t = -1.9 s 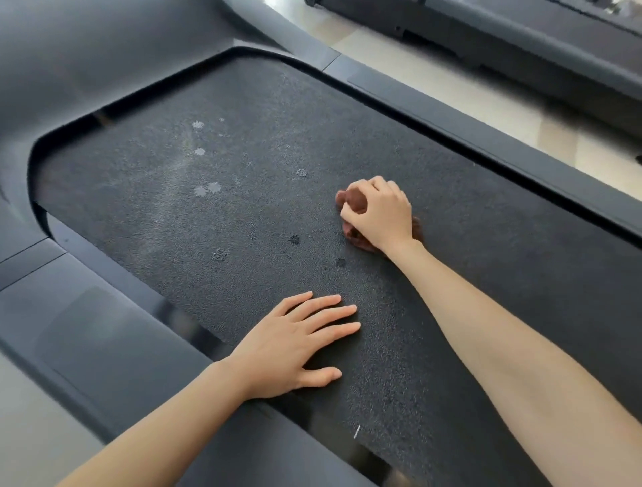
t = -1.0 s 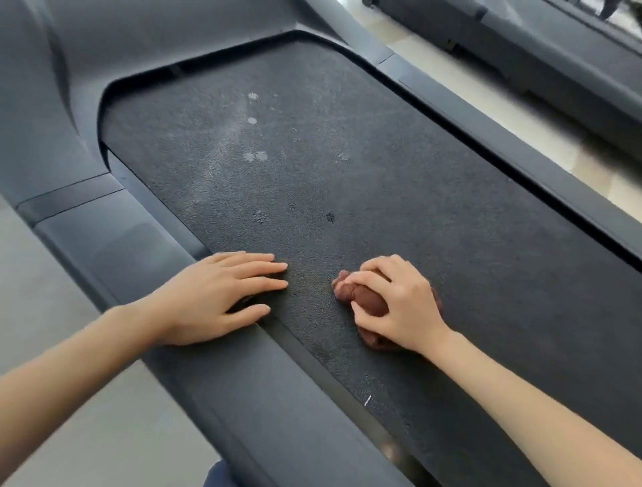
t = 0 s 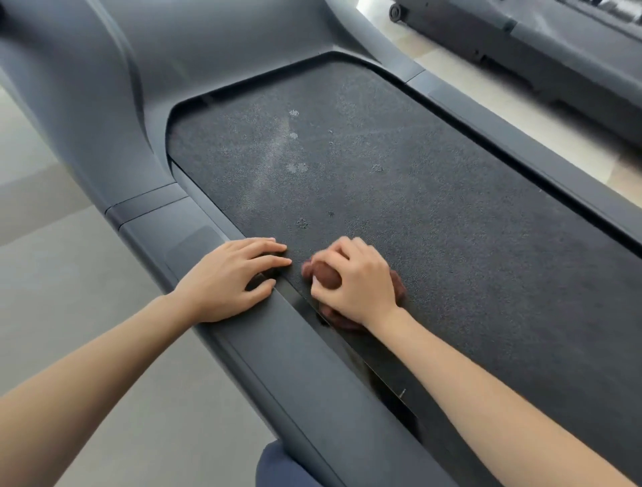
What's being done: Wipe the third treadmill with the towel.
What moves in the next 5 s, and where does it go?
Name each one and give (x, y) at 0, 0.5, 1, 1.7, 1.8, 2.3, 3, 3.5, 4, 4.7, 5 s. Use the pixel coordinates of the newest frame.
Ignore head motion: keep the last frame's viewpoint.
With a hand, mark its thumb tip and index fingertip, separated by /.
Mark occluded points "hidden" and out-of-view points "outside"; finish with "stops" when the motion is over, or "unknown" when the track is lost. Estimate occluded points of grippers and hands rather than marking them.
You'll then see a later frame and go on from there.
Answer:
brown towel: (343, 289) (334, 289) (302, 202) (278, 164) (278, 163) (260, 204) (234, 176) (261, 155) (313, 171) (300, 136) (317, 94)
left hand: (275, 278)/(288, 262) (243, 239)/(245, 209) (239, 237)/(244, 207) (217, 206)/(226, 184) (211, 206)/(222, 184) (172, 172)/(178, 155) (168, 174)/(174, 164) (192, 163)/(189, 156) (265, 166)/(253, 147) (263, 170)/(253, 152) (263, 171)/(253, 152)
right hand: (316, 278)/(319, 266) (304, 270)/(307, 258) (273, 188)/(282, 179) (248, 148)/(259, 143) (247, 146)/(257, 140) (225, 194)/(232, 186) (201, 163)/(208, 157) (232, 142)/(240, 133) (288, 153)/(295, 149) (276, 126)/(279, 120) (304, 73)/(312, 71)

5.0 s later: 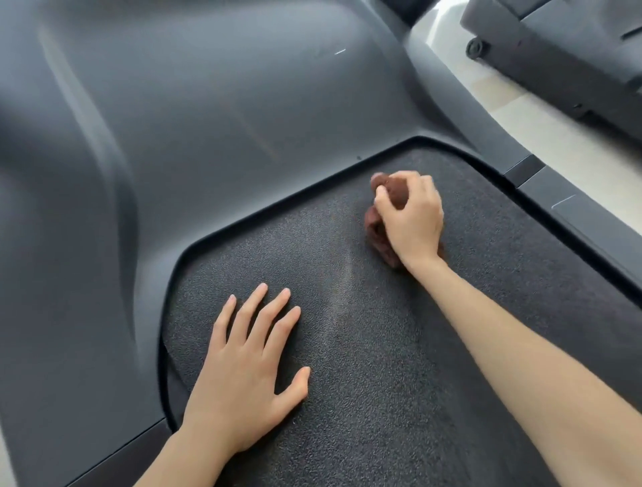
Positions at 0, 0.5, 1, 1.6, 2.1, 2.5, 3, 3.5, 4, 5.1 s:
brown towel: (395, 219) (400, 164) (377, 303) outside (433, 386) (563, 388) outside outside outside hidden
left hand: (306, 373)/(294, 318) (304, 371)/(298, 315) (300, 365)/(294, 316) (303, 365)/(292, 313) (297, 360)/(291, 312) (297, 362)/(293, 312) (294, 352)/(291, 304) (292, 369)/(299, 341) outside unknown
right hand: (380, 190)/(391, 183) (397, 131)/(413, 131) (343, 293)/(347, 274) outside/(449, 451) (404, 363)/(417, 345) (549, 350)/(564, 343) outside outside outside unknown

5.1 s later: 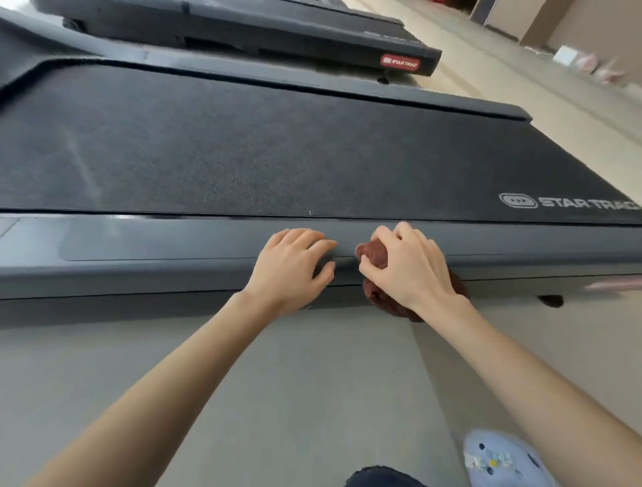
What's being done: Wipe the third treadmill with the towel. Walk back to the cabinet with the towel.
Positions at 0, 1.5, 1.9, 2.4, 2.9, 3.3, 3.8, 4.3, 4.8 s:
brown towel: (396, 281) outside outside hidden hidden hidden hidden hidden hidden
left hand: (329, 260)/(329, 242) outside outside outside unknown
right hand: (361, 256)/(376, 246) outside outside outside unknown

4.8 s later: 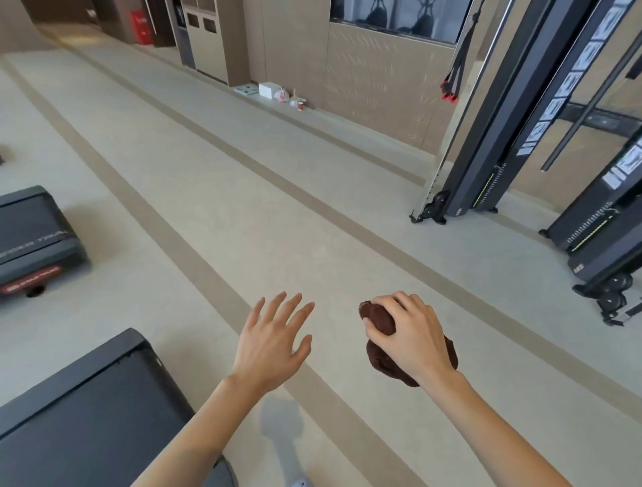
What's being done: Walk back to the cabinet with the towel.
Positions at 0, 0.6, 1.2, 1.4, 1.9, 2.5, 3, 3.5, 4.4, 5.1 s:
brown towel: (397, 343) (380, 228) (366, 161) (351, 153) (310, 128) (297, 103) (285, 90) (252, 76) (235, 54) (219, 41)
left hand: (308, 333)/(308, 302) (317, 235)/(314, 220) (322, 166)/(316, 161) (309, 159)/(305, 149) (274, 131)/(271, 125) (269, 110)/(266, 104) (259, 92)/(256, 88) (230, 78)/(228, 76) (219, 58)/(217, 55) (204, 45)/(203, 43)
right hand: (369, 322)/(375, 310) (361, 218)/(364, 211) (350, 156)/(352, 151) (336, 148)/(338, 144) (297, 123)/(299, 120) (286, 99)/(288, 97) (275, 87)/(277, 85) (244, 73)/(245, 71) (228, 52)/(229, 51) (213, 38)/(214, 38)

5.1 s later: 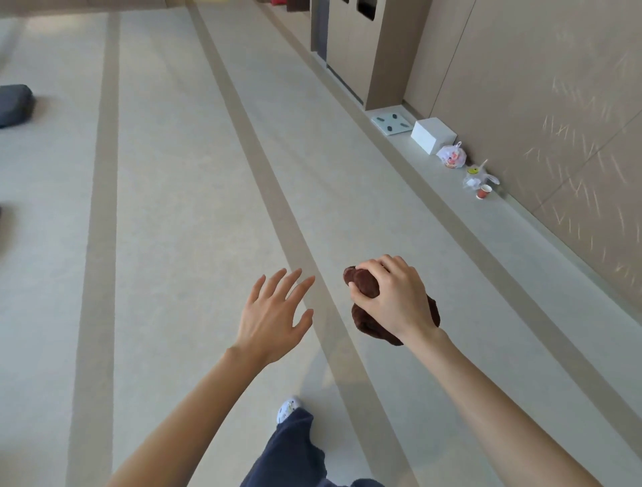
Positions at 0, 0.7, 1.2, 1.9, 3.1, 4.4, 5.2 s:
brown towel: (383, 306) (341, 163) (341, 101) (319, 44) (326, 6) outside outside
left hand: (310, 308)/(309, 277) (293, 172)/(293, 156) (304, 107)/(303, 95) (290, 49)/(291, 40) (306, 10)/(307, 5) outside outside
right hand: (355, 285)/(363, 276) (324, 151)/(330, 146) (326, 93)/(331, 88) (309, 37)/(313, 34) (318, 2)/(321, 1) outside outside

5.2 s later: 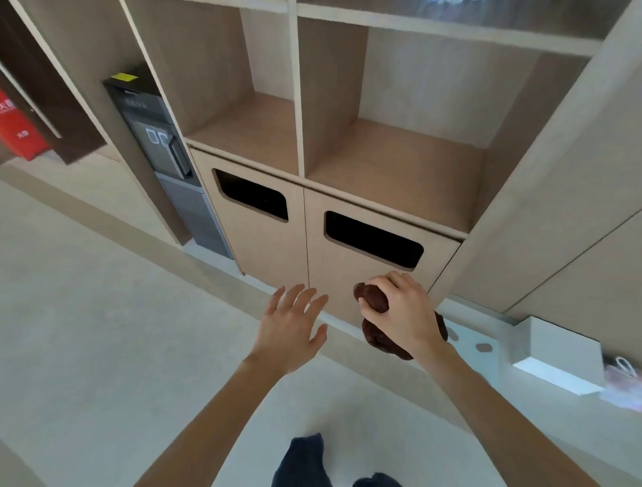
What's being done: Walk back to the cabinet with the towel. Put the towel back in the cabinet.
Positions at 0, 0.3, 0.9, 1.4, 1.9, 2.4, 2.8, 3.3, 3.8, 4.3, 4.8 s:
brown towel: (391, 321) (386, 271) (413, 200) (410, 192) (409, 188) (409, 189) (410, 183) (405, 181) (419, 153) (412, 180) (411, 186)
left hand: (323, 329)/(321, 300) (322, 277)/(324, 254) (366, 210)/(368, 195) (372, 201)/(374, 191) (387, 190)/(394, 176) (390, 203)/(399, 181) (389, 191)/(399, 177) (392, 175)/(398, 169) (391, 158)/(408, 146) (397, 177)/(408, 172) (402, 187)/(412, 168)
right hand: (365, 303)/(373, 291) (366, 253)/(372, 244) (396, 187)/(400, 183) (395, 184)/(404, 176) (400, 193)/(416, 180) (399, 210)/(413, 188) (419, 191)/(417, 178) (413, 187)/(414, 169) (434, 171)/(435, 156) (426, 177)/(425, 177) (420, 179)/(427, 172)

